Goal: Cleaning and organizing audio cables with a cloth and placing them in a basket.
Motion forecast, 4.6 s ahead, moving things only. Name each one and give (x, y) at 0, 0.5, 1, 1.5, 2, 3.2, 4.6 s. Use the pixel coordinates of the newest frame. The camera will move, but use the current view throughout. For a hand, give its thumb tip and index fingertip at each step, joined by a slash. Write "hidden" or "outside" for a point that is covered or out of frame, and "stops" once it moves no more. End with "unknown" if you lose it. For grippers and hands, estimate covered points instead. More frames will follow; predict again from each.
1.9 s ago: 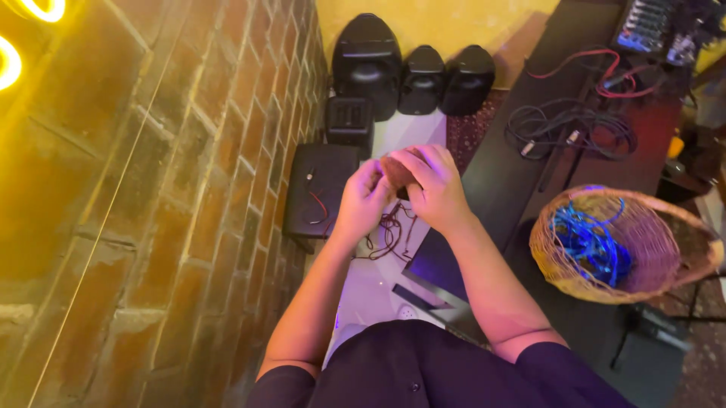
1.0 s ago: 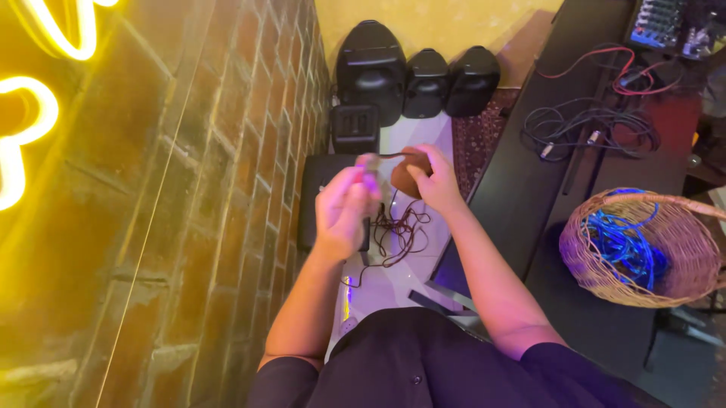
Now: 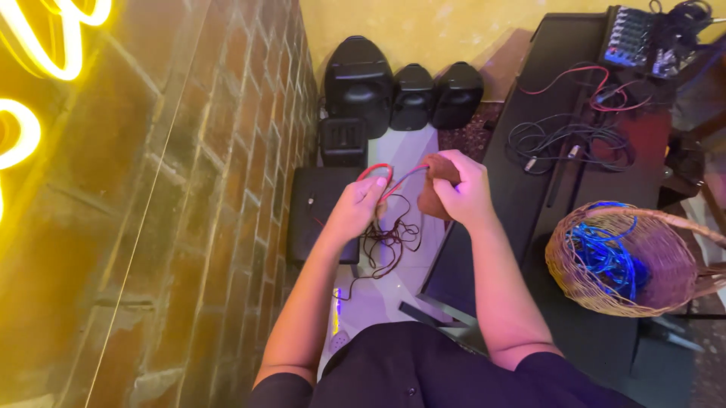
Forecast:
red and black audio cable: (383, 193) (399, 188) (384, 188) (385, 174) (368, 175) (362, 176) (397, 204)
brown cloth: (436, 186) (417, 180) (406, 209) (417, 244) (449, 198) (414, 230) (436, 196)
left hand: (385, 183)/(389, 197) (405, 192)/(410, 203) (403, 219)/(408, 203) (429, 202)/(419, 185) (389, 185)/(394, 177) (389, 191)/(393, 189) (397, 195)/(409, 222)
right hand: (439, 177)/(432, 159) (419, 178)/(419, 157) (387, 215)/(388, 200) (401, 229)/(409, 216) (451, 191)/(458, 175) (412, 221)/(407, 204) (437, 186)/(438, 169)

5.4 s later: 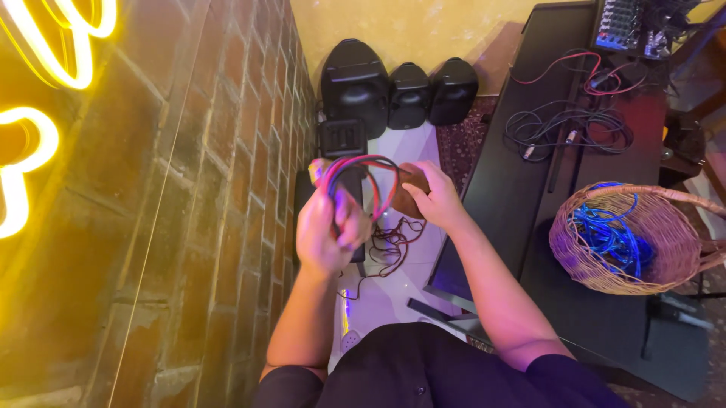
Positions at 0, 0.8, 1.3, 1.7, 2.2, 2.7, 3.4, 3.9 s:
red and black audio cable: (357, 181) (362, 157) (394, 197) (400, 197) (345, 179) (362, 153) (342, 179) (396, 196)
brown cloth: (410, 190) (416, 216) (415, 185) (442, 166) (416, 182) (414, 232) (441, 171) (421, 170)
left hand: (315, 201)/(337, 218) (396, 175)/(382, 170) (392, 180)/(401, 212) (387, 208)/(386, 237) (305, 186)/(320, 198) (397, 173)/(398, 176) (379, 202)/(364, 191) (394, 208)/(404, 206)
right hand: (405, 185)/(408, 166) (408, 215)/(403, 191) (430, 184)/(413, 169) (446, 161)/(445, 141) (413, 173)/(416, 158) (401, 220)/(400, 208) (443, 168)/(445, 153) (430, 167)/(423, 149)

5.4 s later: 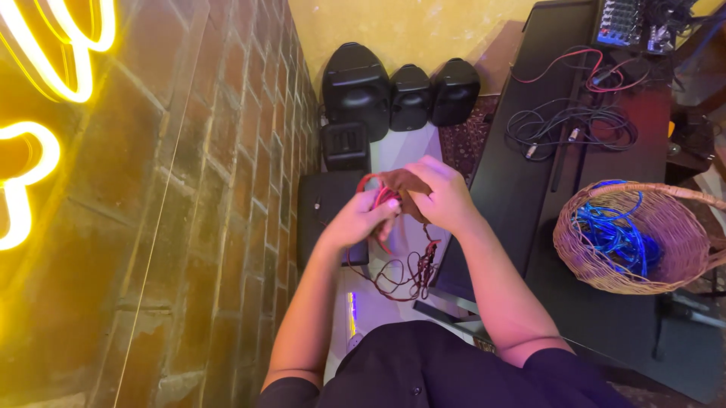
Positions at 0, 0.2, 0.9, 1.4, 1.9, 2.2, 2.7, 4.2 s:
red and black audio cable: (388, 204) (390, 208) (343, 157) (359, 166) (384, 186) (381, 185) (383, 173) (365, 158)
brown cloth: (408, 190) (411, 179) (415, 193) (413, 212) (415, 176) (417, 178) (423, 175) (447, 172)
left hand: (396, 200)/(393, 211) (390, 192)/(386, 207) (354, 171)/(358, 162) (389, 182)/(381, 178) (395, 194)/(392, 203) (391, 191)/(393, 186) (387, 182)/(391, 175) (371, 158)/(367, 146)
right hand: (415, 187)/(408, 168) (424, 178)/(415, 160) (407, 180)/(412, 162) (410, 208)/(399, 192) (415, 171)/(415, 158) (413, 175)/(417, 161) (414, 171)/(424, 164) (450, 175)/(444, 145)

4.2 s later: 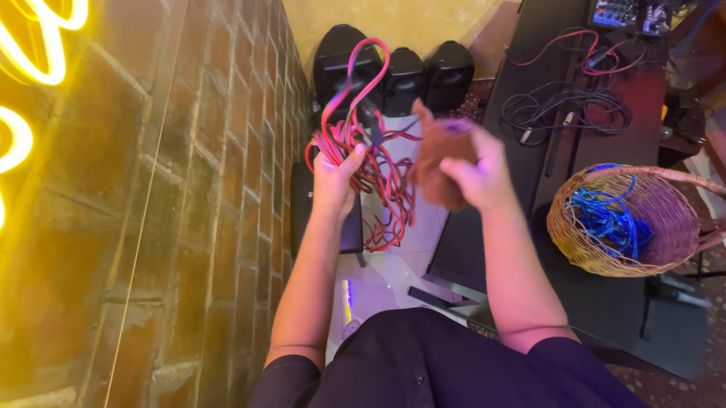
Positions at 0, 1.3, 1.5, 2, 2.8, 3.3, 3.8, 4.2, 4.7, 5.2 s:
red and black audio cable: (357, 147) (349, 155) (380, 150) (375, 154) (383, 161) (385, 157) (315, 154) (339, 151) (365, 156) (305, 145)
brown cloth: (441, 161) (449, 174) (453, 177) (459, 179) (432, 171) (443, 178) (503, 155) (446, 171) (406, 209) (467, 166)
left hand: (364, 147)/(359, 135) (335, 138)/(334, 139) (376, 152)/(374, 152) (364, 145)/(366, 148) (404, 184)/(398, 170) (401, 174)/(392, 155) (306, 145)/(300, 143) (339, 148)/(337, 145) (385, 164)/(383, 156) (308, 136)/(308, 145)
right hand: (444, 164)/(438, 133) (450, 163)/(453, 127) (463, 150)/(455, 125) (466, 152)/(459, 119) (422, 158)/(429, 130) (448, 158)/(462, 134) (521, 126)/(559, 107) (443, 146)/(452, 127) (384, 183)/(405, 157) (487, 133)/(504, 117)

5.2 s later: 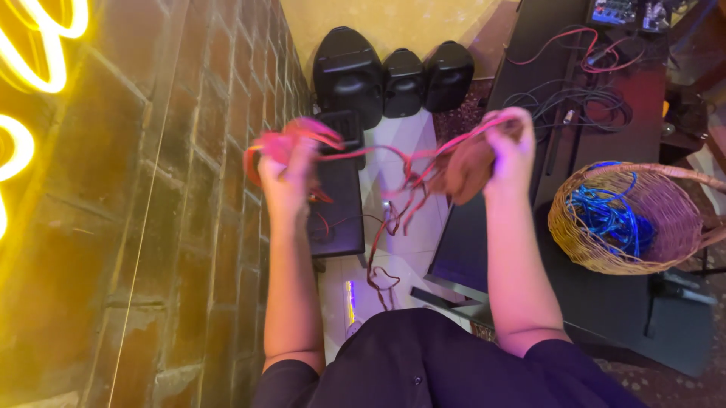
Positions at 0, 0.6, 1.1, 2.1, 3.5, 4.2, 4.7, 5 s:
red and black audio cable: (306, 147) (374, 163) (378, 150) (315, 141) (306, 149) (385, 152) (380, 158) (375, 162)
brown cloth: (467, 168) (444, 183) (432, 207) (461, 181) (482, 173) (433, 210) (429, 217) (433, 222)
left hand: (309, 139)/(309, 147) (403, 178)/(395, 161) (387, 158)/(391, 150) (335, 135)/(338, 130) (317, 151)/(315, 130) (409, 155)/(420, 142) (397, 176)/(401, 157) (389, 188)/(394, 144)
right hand: (487, 134)/(503, 118) (458, 140)/(452, 122) (413, 184)/(406, 174) (451, 152)/(456, 143) (491, 139)/(499, 119) (432, 188)/(430, 176) (434, 174)/(426, 164) (433, 180)/(424, 171)

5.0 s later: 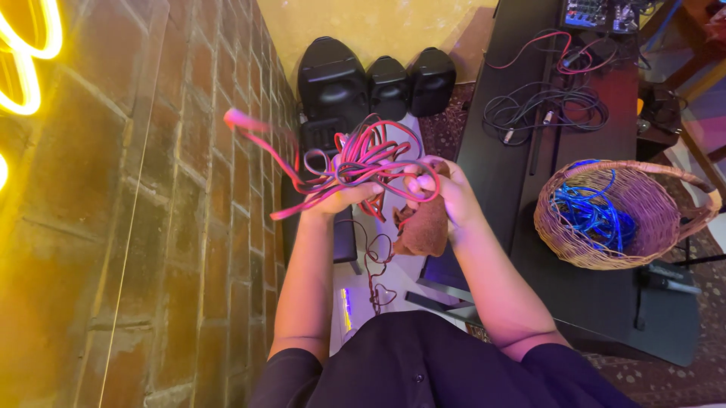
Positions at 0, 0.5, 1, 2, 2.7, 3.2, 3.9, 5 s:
red and black audio cable: (363, 164) (343, 141) (362, 153) (345, 149) (331, 149) (294, 139) (303, 149) (331, 147)
brown cloth: (423, 222) (415, 220) (435, 213) (471, 173) (408, 211) (454, 198) (444, 176) (406, 231)
left hand: (379, 190)/(381, 146) (390, 161)/(373, 149) (368, 165)/(368, 160) (363, 181)/(361, 171) (349, 153)/(331, 140) (314, 167)/(314, 153) (327, 155)/(320, 159) (341, 152)/(328, 148)
right hand: (422, 180)/(413, 171) (400, 180)/(402, 163) (437, 168)/(433, 160) (488, 127)/(499, 120) (389, 189)/(383, 154) (453, 150)/(453, 147) (446, 132)/(452, 120) (371, 210)/(361, 182)

